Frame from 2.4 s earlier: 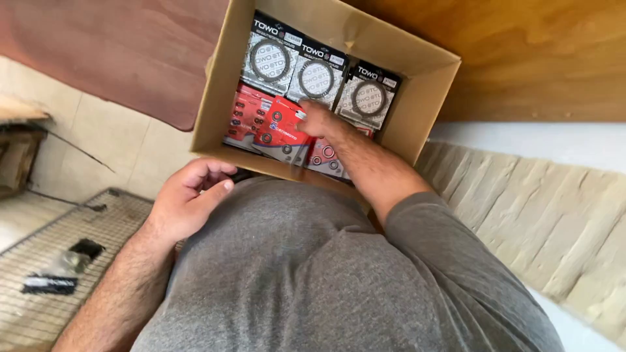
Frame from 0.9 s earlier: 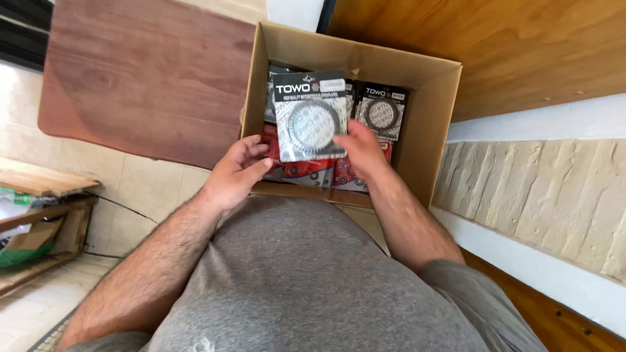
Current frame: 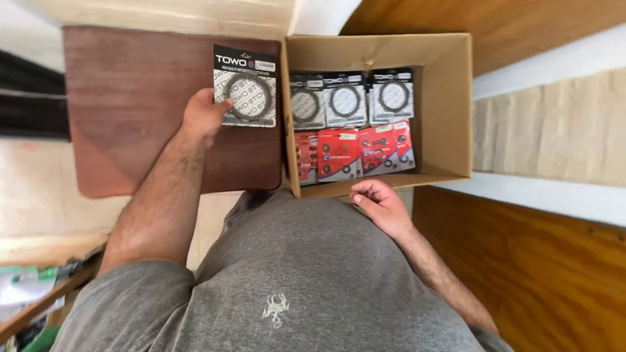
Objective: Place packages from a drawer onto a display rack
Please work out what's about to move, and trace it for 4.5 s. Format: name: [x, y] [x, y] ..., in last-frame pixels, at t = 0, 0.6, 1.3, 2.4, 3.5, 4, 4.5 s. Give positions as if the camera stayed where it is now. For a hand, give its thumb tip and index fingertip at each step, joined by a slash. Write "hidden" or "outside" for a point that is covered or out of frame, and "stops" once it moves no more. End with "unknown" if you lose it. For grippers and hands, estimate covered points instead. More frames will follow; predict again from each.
TOWO clutch plate package: [246, 87] [253, 74] [253, 69] [253, 69] hidden hidden hidden
TOWO clutch plate package: [306, 102] [306, 102] [301, 96] [327, 140] [249, 68] stops
left hand: [232, 98]/[224, 92] [240, 88]/[217, 89] [308, 191]/[302, 176] [312, 157]/[306, 143] [235, 80]/[221, 73] [283, 140]/[276, 130] [318, 196]/[302, 167]
right hand: [357, 199]/[353, 186] [365, 200]/[362, 189] [306, 124]/[304, 115] [336, 176]/[338, 168] [354, 198]/[354, 195] [360, 133]/[358, 128] [345, 116]/[343, 111]

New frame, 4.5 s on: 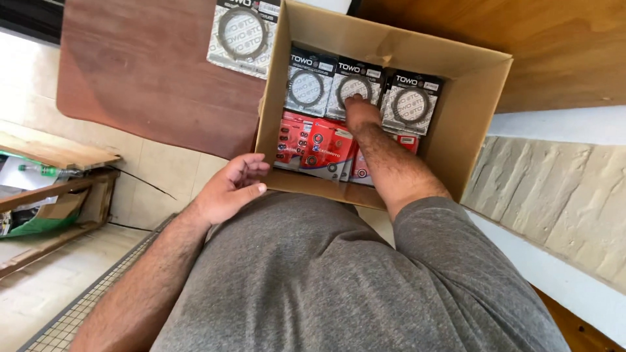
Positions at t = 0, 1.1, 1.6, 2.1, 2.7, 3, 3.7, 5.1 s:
TOWO clutch plate package: [355, 89] [218, 114] [184, 25] [189, 19] [183, 19] [183, 19] [183, 19] hidden
TOWO clutch plate package: [411, 103] [411, 103] [411, 103] [411, 103] [411, 103] [410, 106] [375, 144] [200, 19]
left hand: [265, 193]/[261, 158] [204, 134]/[199, 114] [171, 32]/[166, 23] [175, 24]/[158, 21] [217, 143]/[219, 133] [238, 176]/[240, 162] [270, 185]/[273, 172] [176, 21]/[170, 14]
right hand: [348, 117]/[349, 111] [267, 196]/[272, 183] [274, 205]/[275, 202] [289, 213]/[291, 207] [394, 141]/[398, 136] [397, 129]/[401, 118] [370, 167]/[375, 164] [232, 212]/[231, 204]

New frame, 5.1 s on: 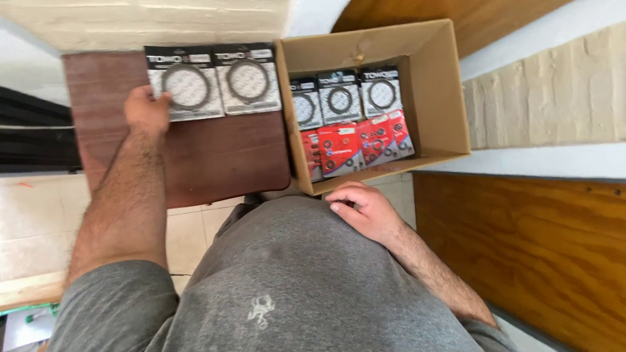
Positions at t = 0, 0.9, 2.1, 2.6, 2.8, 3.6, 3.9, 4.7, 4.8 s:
TOWO clutch plate package: [380, 91] [385, 90] [371, 133] [174, 128] [103, 103] [115, 89] [112, 80] stops
left hand: [166, 92]/[157, 88] [320, 180]/[313, 166] [351, 165]/[340, 147] [172, 154]/[154, 143] [101, 121]/[85, 115] [104, 98]/[90, 106] [213, 155]/[211, 149] [313, 201]/[310, 192] [316, 200]/[313, 191]
right hand: [331, 204]/[326, 199] [381, 116]/[380, 110] [374, 171]/[378, 162] [300, 196]/[302, 188] [291, 196]/[290, 192] [323, 194]/[321, 187] [372, 148]/[371, 145] [389, 106]/[380, 103] [392, 106]/[382, 104]

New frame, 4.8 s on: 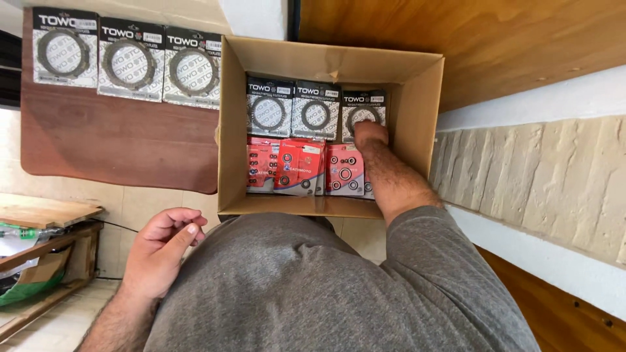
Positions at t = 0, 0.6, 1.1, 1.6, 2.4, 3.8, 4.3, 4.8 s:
TOWO clutch plate package: [363, 115] [327, 134] [189, 160] [66, 66] [73, 51] [53, 52] stops
TOWO clutch plate package: hidden [360, 115] [360, 115] [360, 115] [360, 115] [359, 107] [317, 132] [124, 176]
left hand: [194, 227]/[198, 215] [223, 217]/[223, 190] [179, 191]/[173, 173] [49, 84]/[44, 74] [46, 56]/[29, 65] [229, 201]/[226, 183] [220, 200]/[222, 183] [157, 180]/[156, 166]
right hand: [366, 138]/[361, 132] [337, 156]/[340, 152] [189, 223]/[188, 210] [157, 217]/[156, 207] [189, 226]/[192, 218] [368, 129]/[370, 125] [330, 146]/[332, 140] [159, 216]/[169, 196]

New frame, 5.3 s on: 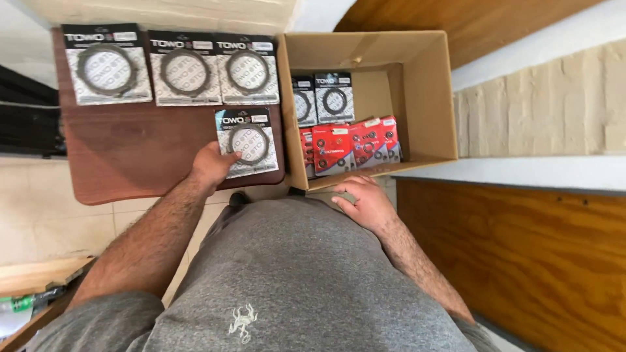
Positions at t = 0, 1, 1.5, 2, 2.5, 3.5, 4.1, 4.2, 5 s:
TOWO clutch plate package: [246, 142] [283, 119] [283, 119] [283, 119] [283, 119] hidden hidden hidden hidden
TOWO clutch plate package: [303, 102] [303, 102] [298, 97] [350, 117] [288, 148] [248, 140] stops
TOWO clutch plate package: hidden hidden hidden [305, 100] [305, 100] [305, 100] [292, 98] [291, 98] [331, 113]
left hand: [243, 154]/[232, 153] [311, 186]/[303, 174] [321, 191]/[309, 179] [314, 178]/[304, 170] [261, 173]/[255, 160] [234, 159]/[218, 153] [295, 170]/[289, 156] [301, 173]/[294, 160] [315, 172]/[303, 161]
right hand: [334, 201]/[335, 192] [308, 127]/[301, 122] [303, 117]/[298, 117] [360, 130]/[355, 126] [320, 188]/[319, 176] [337, 188]/[337, 184] [296, 122]/[296, 118] [296, 121]/[295, 116] [343, 127]/[339, 122]

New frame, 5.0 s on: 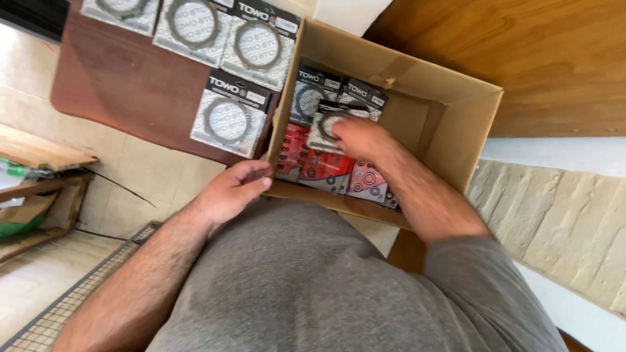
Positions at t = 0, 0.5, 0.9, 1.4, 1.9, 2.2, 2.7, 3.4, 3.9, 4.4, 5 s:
TOWO clutch plate package: [335, 127] [261, 149] [145, 97] [179, 99] [176, 94] [181, 96] [177, 89] [177, 89] [177, 89] [177, 89] hidden
TOWO clutch plate package: [313, 93] [313, 93] [313, 93] [313, 93] [313, 93] [313, 93] [318, 97] [326, 101] [317, 170] [162, 120] [181, 98]
left hand: [269, 182]/[269, 164] [237, 170]/[241, 147] [137, 112]/[135, 103] [169, 109]/[169, 103] [161, 103]/[151, 94] [165, 120]/[148, 107] [205, 207]/[205, 189] [247, 198]/[250, 181] [234, 184]/[245, 165] [155, 136]/[149, 124] [167, 108]/[151, 92]
right hand: [340, 147]/[340, 141] [253, 197]/[259, 186] [236, 204]/[241, 199] [229, 207]/[233, 206] [287, 200]/[288, 194] [320, 148]/[321, 145] [322, 126]/[322, 120] [324, 119]/[320, 116] [317, 201]/[320, 191] [216, 208]/[221, 200] [283, 211]/[287, 205]

